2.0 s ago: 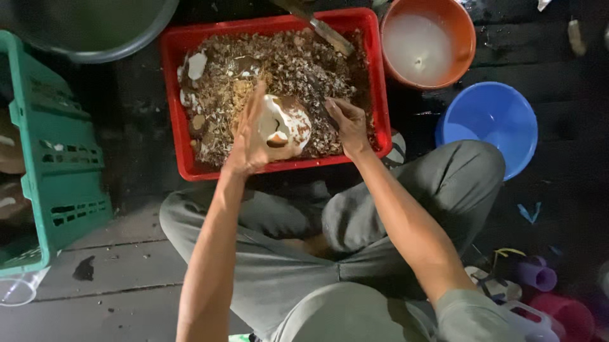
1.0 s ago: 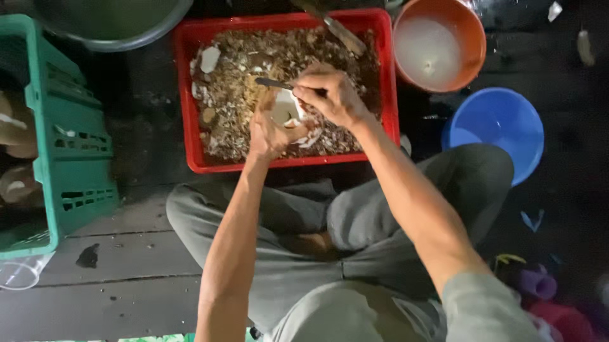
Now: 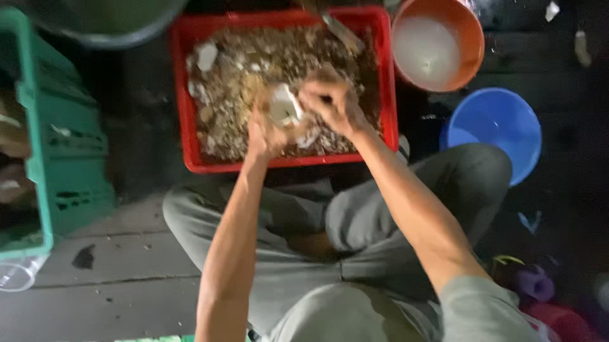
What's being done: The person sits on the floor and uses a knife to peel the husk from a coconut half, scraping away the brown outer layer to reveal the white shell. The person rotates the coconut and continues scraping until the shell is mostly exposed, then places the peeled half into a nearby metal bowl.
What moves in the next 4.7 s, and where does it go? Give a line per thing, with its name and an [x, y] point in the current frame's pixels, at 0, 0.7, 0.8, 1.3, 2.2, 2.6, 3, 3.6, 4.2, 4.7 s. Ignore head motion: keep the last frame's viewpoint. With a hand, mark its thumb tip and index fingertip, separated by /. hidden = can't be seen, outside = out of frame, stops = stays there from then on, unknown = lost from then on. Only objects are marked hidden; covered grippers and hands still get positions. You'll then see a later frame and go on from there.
white and brown coconut half: [287, 109] [291, 99] [285, 101] [288, 113] [292, 91] [286, 101] [296, 101] [294, 96] [295, 91] [296, 96]
small dark peeling knife: [295, 87] [282, 71] [282, 71] [273, 90] [307, 71] [299, 75] [323, 78] [295, 64] [316, 79] [311, 75]
left hand: [301, 109]/[287, 86] [309, 113]/[280, 80] [309, 114]/[279, 79] [309, 116]/[284, 85] [311, 111]/[285, 78] [308, 118]/[296, 79] [319, 121]/[291, 70] [313, 114]/[302, 79] [291, 105]/[283, 80] [316, 124]/[292, 77]
right hand: [297, 97]/[293, 92] [296, 83]/[296, 82] [297, 83]/[296, 80] [289, 92]/[288, 92] [306, 86]/[301, 80] [317, 84]/[316, 83] [327, 90]/[320, 87] [305, 83]/[301, 76] [314, 99]/[314, 99] [313, 90]/[309, 85]

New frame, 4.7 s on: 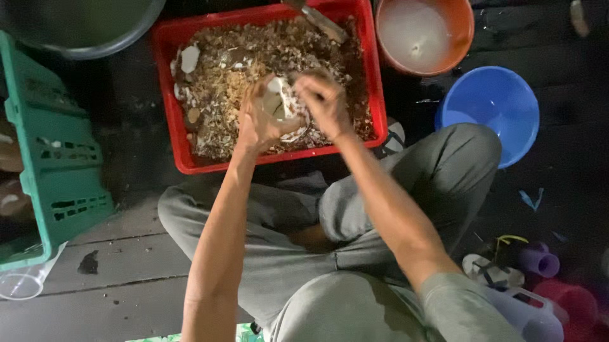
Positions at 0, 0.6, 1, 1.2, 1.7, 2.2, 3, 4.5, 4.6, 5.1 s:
white and brown coconut half: [283, 102] [283, 110] [282, 108] [284, 108] [281, 106] [284, 108] [285, 107] [285, 117] [283, 112] [270, 106]
small dark peeling knife: [295, 80] [313, 97] [306, 95] [312, 86] [271, 72] [276, 74] [293, 84] [320, 90] [320, 90] [275, 108]
left hand: [305, 127]/[277, 83] [295, 116]/[264, 69] [304, 132]/[268, 70] [299, 134]/[267, 72] [300, 134]/[268, 79] [302, 134]/[268, 81] [305, 123]/[270, 77] [298, 146]/[279, 80] [305, 132]/[278, 93] [288, 131]/[273, 116]
right hand: [299, 94]/[294, 90] [321, 100]/[314, 101] [319, 101]/[311, 97] [316, 98]/[309, 92] [287, 89]/[284, 87] [284, 90]/[280, 87] [299, 93]/[295, 85] [328, 101]/[321, 96] [328, 101]/[323, 94] [290, 106]/[288, 103]

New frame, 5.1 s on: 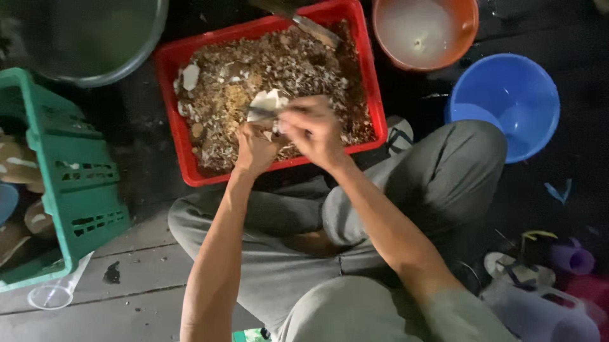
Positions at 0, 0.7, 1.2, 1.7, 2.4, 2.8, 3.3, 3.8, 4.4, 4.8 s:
white and brown coconut half: [270, 111] [274, 118] [271, 103] [274, 103] [273, 97] [274, 113] [273, 113] [272, 112] [270, 107] [272, 114]
small dark peeling knife: [273, 113] [268, 99] [285, 83] [291, 82] [306, 87] [305, 100] [258, 94] [258, 105] [273, 90] [314, 88]
left hand: [289, 134]/[274, 120] [292, 132]/[282, 122] [297, 124]/[280, 114] [299, 120]/[278, 112] [297, 120]/[281, 111] [298, 131]/[281, 114] [301, 128]/[285, 111] [301, 127]/[284, 113] [299, 127]/[280, 109] [290, 142]/[270, 102]
right hand: [288, 110]/[286, 107] [277, 102]/[274, 94] [291, 101]/[287, 95] [298, 93]/[294, 86] [307, 101]/[304, 90] [315, 105]/[310, 98] [278, 92]/[276, 88] [276, 99]/[275, 96] [285, 100]/[280, 94] [320, 97]/[313, 95]

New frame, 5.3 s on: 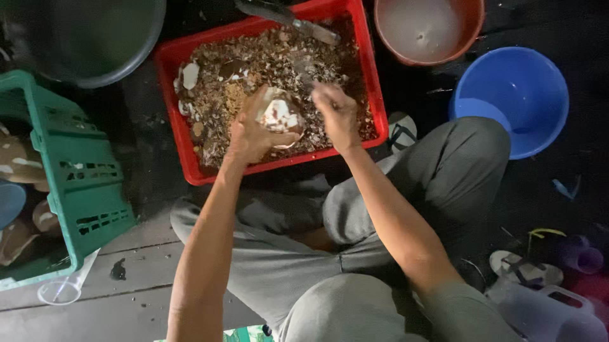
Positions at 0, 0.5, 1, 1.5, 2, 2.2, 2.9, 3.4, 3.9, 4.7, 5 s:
white and brown coconut half: [279, 114] [276, 107] [273, 106] [271, 102] [279, 108] [279, 109] [278, 112] [283, 111] stops
small dark peeling knife: [309, 82] [281, 76] [279, 86] [282, 85] [283, 81] [300, 80] [307, 86] [301, 87] [275, 85] [290, 87] [282, 95]
left hand: [299, 139]/[273, 91] [298, 133]/[263, 93] [297, 132]/[266, 92] [296, 131]/[261, 102] [299, 135]/[260, 92] [300, 140]/[262, 87] [297, 120]/[273, 85] [300, 135]/[266, 85] [300, 128]/[264, 85] [299, 124]/[264, 85] [309, 120]/[263, 74]
right hand: [309, 98]/[305, 91] [280, 93]/[279, 92] [284, 102]/[280, 95] [289, 103]/[285, 92] [291, 92]/[286, 88] [314, 96]/[308, 90] [316, 94]/[310, 88] [302, 100]/[298, 91] [282, 98]/[279, 96] [291, 92]/[288, 80] [295, 95]/[291, 86]

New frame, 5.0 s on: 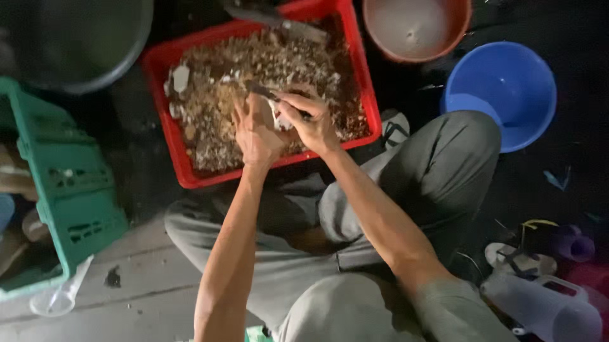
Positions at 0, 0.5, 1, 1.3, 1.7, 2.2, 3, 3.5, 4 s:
white and brown coconut half: [277, 114] [274, 106] [273, 112] [274, 114] [267, 112] [272, 114] [272, 113] [271, 113] [257, 111]
small dark peeling knife: [275, 98] [277, 93] [269, 92] [283, 94] [304, 88] [260, 95] [256, 91] [299, 83] [253, 109]
left hand: [302, 122]/[254, 78] [288, 122]/[252, 86] [291, 134]/[248, 95] [290, 136]/[246, 92] [294, 135]/[245, 84] [298, 120]/[258, 85] [296, 119]/[266, 89] [298, 125]/[248, 87] [282, 131]/[274, 112]
right hand: [287, 98]/[283, 89] [285, 103]/[282, 90] [280, 102]/[275, 93] [289, 105]/[285, 103] [312, 99]/[308, 91] [279, 100]/[275, 93] [274, 98]/[271, 92] [301, 87]/[298, 84] [279, 108]/[278, 107]

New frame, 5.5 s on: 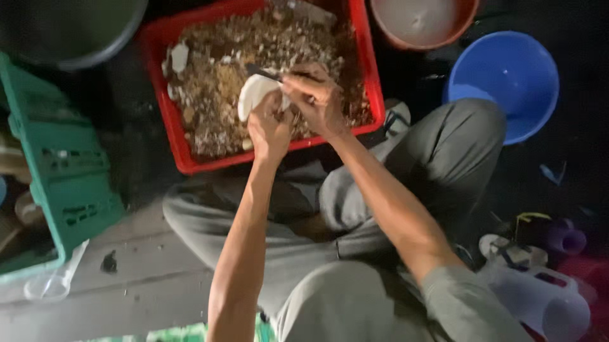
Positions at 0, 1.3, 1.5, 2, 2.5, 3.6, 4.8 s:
white and brown coconut half: [261, 95] [273, 111] [275, 112] [278, 116] [277, 112] [280, 114] [279, 106]
small dark peeling knife: [270, 76] [275, 81] [266, 85] [274, 82] [260, 89] [284, 89] [294, 84]
left hand: [289, 118]/[282, 105] [295, 129]/[272, 84] [298, 126]/[272, 86] [301, 127]/[270, 81] [302, 120]/[268, 77] [297, 122]/[262, 91] [297, 128]/[268, 86]
right hand: [287, 98]/[285, 89] [294, 97]/[290, 90] [278, 99]/[275, 94] [288, 88]/[286, 82] [284, 89]/[284, 86] [290, 100]/[286, 91] [300, 98]/[298, 95]

